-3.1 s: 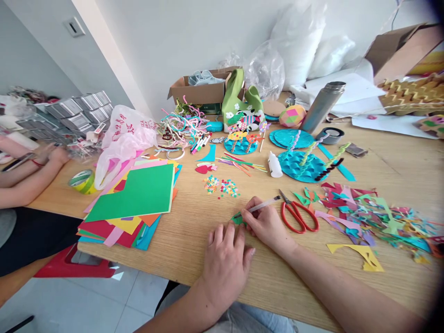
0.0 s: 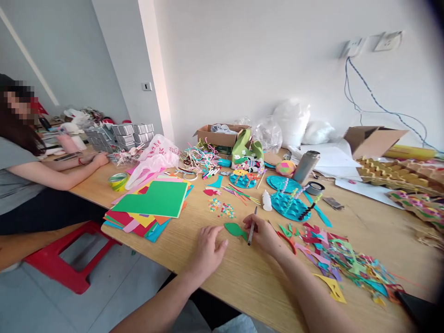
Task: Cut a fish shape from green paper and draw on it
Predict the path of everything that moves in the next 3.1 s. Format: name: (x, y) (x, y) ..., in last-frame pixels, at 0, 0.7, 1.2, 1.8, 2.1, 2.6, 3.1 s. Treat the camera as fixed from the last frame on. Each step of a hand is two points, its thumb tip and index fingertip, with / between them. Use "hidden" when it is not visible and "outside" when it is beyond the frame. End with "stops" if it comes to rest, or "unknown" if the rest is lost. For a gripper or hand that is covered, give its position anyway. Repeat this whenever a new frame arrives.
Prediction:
green paper fish: (236, 230) (233, 222) stops
left hand: (224, 241)/(225, 229) (236, 224)/(236, 210) (234, 221)/(235, 209) (235, 223)/(235, 211) stops
right hand: (248, 231)/(245, 226) (245, 225)/(248, 220) (245, 220)/(250, 218) stops

